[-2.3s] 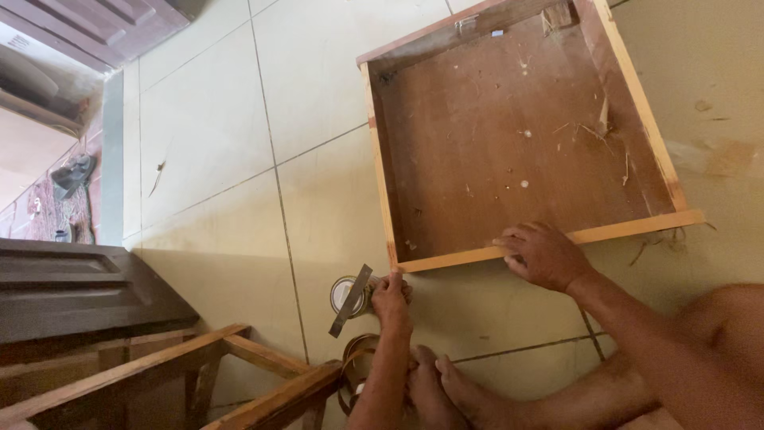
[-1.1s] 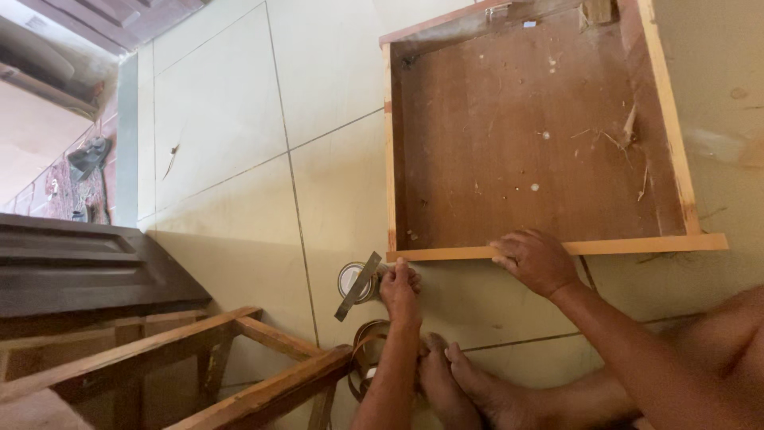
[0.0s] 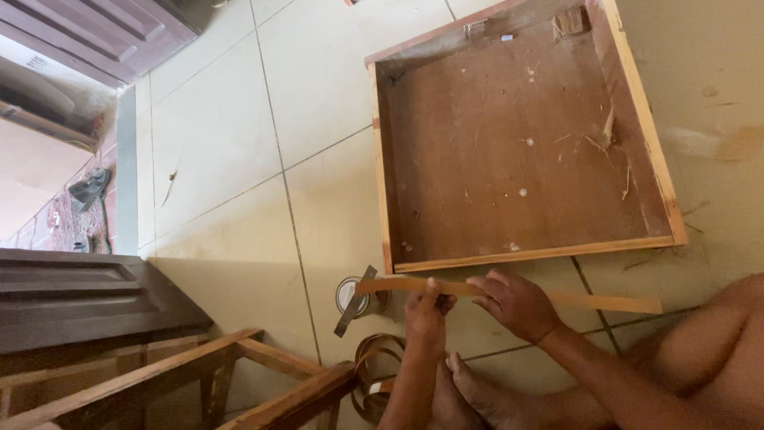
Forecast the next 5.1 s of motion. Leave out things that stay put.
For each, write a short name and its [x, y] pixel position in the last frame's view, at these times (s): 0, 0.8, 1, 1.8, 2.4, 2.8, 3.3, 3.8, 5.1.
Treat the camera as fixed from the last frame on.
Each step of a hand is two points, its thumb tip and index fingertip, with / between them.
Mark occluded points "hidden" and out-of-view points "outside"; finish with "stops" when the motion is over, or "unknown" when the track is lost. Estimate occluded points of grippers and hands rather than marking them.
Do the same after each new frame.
long wood-tone edge banding strip: [507, 294] [500, 308] [492, 308] [472, 275] [492, 308] [573, 256] [546, 255] stops
left hand: [430, 281]/[443, 288] [350, 296]/[358, 292] [341, 300]/[352, 298] [313, 310]/[329, 313] [377, 296]/[382, 299] [391, 271]/[393, 273] [387, 270]/[395, 274] [389, 270]/[396, 274] [399, 299]/[403, 301]
right hand: [477, 300]/[474, 278] [490, 317]/[481, 292] [484, 318]/[477, 295] [637, 269]/[631, 246] [481, 318]/[473, 283] [490, 280]/[482, 253] [471, 273]/[468, 256] [464, 270]/[460, 254] [450, 273]/[449, 258]

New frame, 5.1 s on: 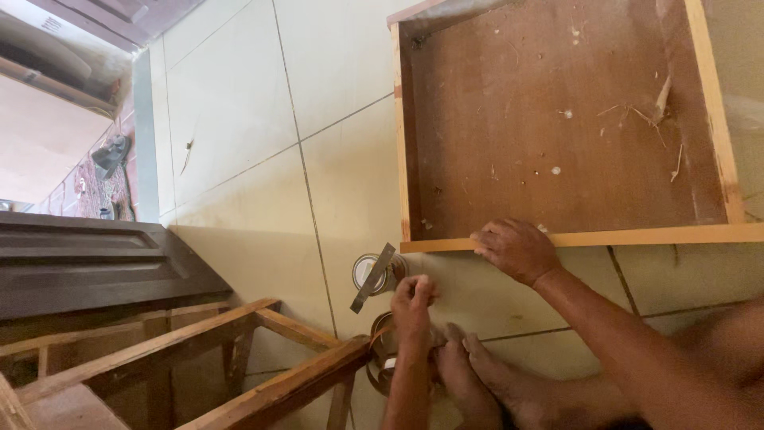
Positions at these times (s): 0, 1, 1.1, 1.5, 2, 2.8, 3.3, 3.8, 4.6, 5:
small metal glue can: [378, 272] [419, 306] [431, 313] [440, 315] stops
round metal can lid: [369, 272] [412, 307] [425, 315] [433, 318] [431, 317] [434, 315] [439, 317] stops
short brown banding offcut: [372, 278] [416, 309] [428, 320] [437, 322] [435, 321] [438, 319] [444, 317] [442, 319] [442, 321] [445, 326]
left hand: [424, 278]/[427, 280] [423, 328]/[405, 285] [436, 344]/[422, 296] [434, 341]/[434, 297] [436, 344]/[429, 299] [436, 339]/[430, 299] [449, 344]/[429, 296] [447, 343]/[427, 297] [447, 342]/[423, 301] [450, 344]/[427, 308]
right hand: [479, 253]/[478, 237] [479, 253]/[478, 238] [478, 252]/[478, 238] [479, 250]/[477, 237] [478, 250]/[477, 237] [469, 301]/[459, 261] [437, 347]/[435, 283] [436, 346]/[432, 303] [434, 342]/[433, 296] [435, 332]/[434, 290]

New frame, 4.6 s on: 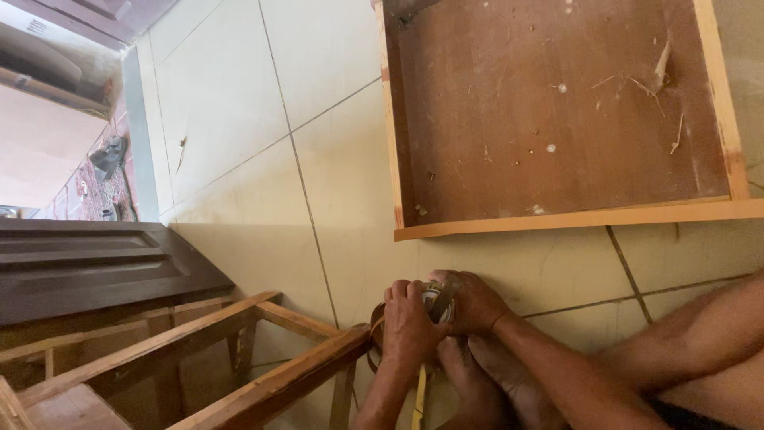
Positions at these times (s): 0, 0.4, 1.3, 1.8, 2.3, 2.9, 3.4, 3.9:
left hand: [446, 327]/[421, 287] [448, 328]/[424, 294] [431, 325]/[429, 314] [444, 330]/[424, 305] [451, 324]/[416, 287] stops
right hand: [433, 328]/[430, 282] [434, 317]/[432, 275] [439, 330]/[434, 274] [434, 320]/[433, 275] [437, 321]/[431, 276] [430, 315]/[428, 282] [434, 309]/[428, 280] [436, 304]/[427, 282]

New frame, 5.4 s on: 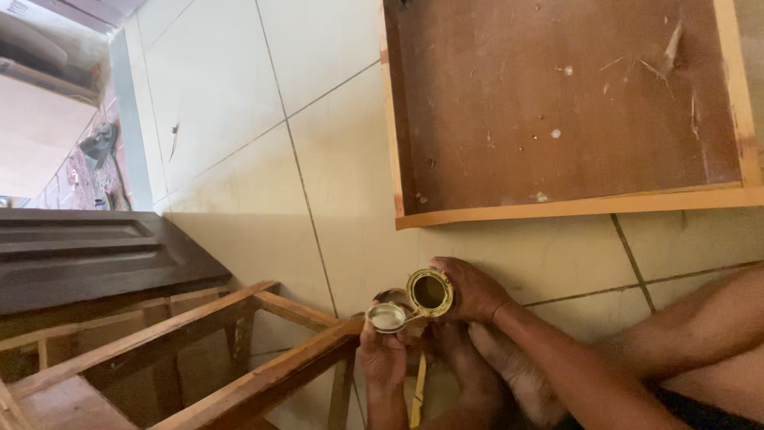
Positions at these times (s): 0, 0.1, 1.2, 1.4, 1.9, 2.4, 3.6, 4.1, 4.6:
small metal glue can: [431, 293] [431, 293] [432, 294] [431, 295] [433, 295] [435, 292] [430, 291] [417, 286] [397, 272]
round metal can lid: [387, 317] [384, 319] [392, 325] [392, 333] [396, 335] [390, 331] [378, 302] [361, 301] [351, 271]
short brown banding offcut: hidden hidden [388, 331] [386, 336] [385, 339] [387, 338] [381, 322] [358, 300] [318, 305]
left hand: [371, 324]/[379, 302] [363, 325]/[375, 302] [367, 319]/[385, 305] [366, 328]/[384, 310] [371, 330]/[389, 314] [366, 326]/[387, 310] [372, 314]/[370, 298] [352, 312]/[339, 298] [314, 310]/[301, 297]
right hand: [437, 317]/[433, 263] [438, 319]/[434, 264] [437, 319]/[433, 263] [437, 321]/[432, 264] [438, 320]/[433, 265] [443, 321]/[439, 261] [438, 318]/[418, 263] [420, 308]/[412, 255] [394, 300]/[393, 244]

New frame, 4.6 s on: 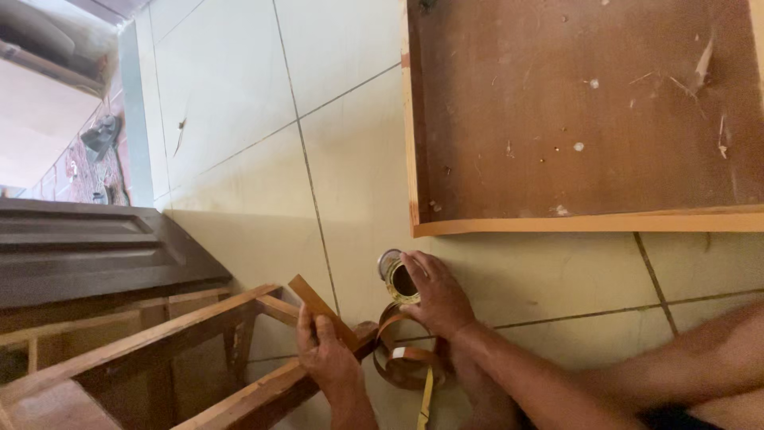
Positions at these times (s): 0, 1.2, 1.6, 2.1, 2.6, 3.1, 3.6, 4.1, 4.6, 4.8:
short brown banding offcut: [323, 313] [354, 305] [367, 283] [369, 282] [353, 282] [357, 280] [370, 255] [405, 235] [347, 247] [359, 246]
left hand: [320, 318]/[306, 305] [353, 309]/[348, 306] [369, 287]/[361, 285] [369, 283]/[365, 282] [344, 278]/[344, 280] [348, 273]/[345, 277] [364, 254]/[360, 253] [400, 235]/[392, 238] [344, 244]/[343, 246] [355, 245]/[353, 246]
right hand: [400, 310]/[402, 253] [475, 241]/[462, 233] [476, 239]/[464, 231] [481, 237]/[462, 232] [482, 241]/[465, 235] [481, 238]/[467, 232] [482, 237]/[467, 232] [475, 236]/[472, 231] stops

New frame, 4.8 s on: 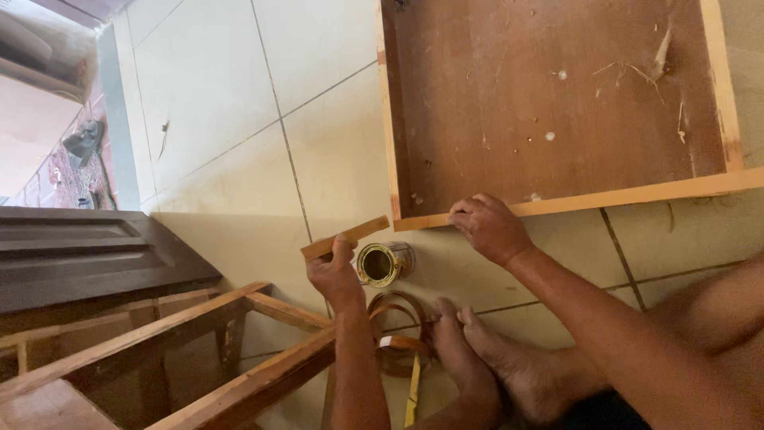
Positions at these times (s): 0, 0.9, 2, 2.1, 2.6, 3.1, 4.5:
long wood-tone edge banding strip: [580, 202] [589, 202] [585, 208] [590, 208] [590, 208] [592, 206] [554, 205]
short brown banding offcut: [345, 238] [364, 232] [377, 231] [384, 231] [441, 219] [382, 230] [429, 217]
left hand: [340, 236]/[339, 238] [361, 230]/[351, 229] [371, 229]/[361, 227] [379, 228]/[370, 225] [432, 219]/[419, 214] [379, 228]/[366, 225] [422, 213]/[408, 208]
right hand: [457, 227]/[454, 223] [459, 226]/[456, 222] [531, 224]/[527, 212] [531, 224]/[526, 211] [531, 223]/[525, 210] [533, 222]/[528, 209] [567, 217]/[567, 198]

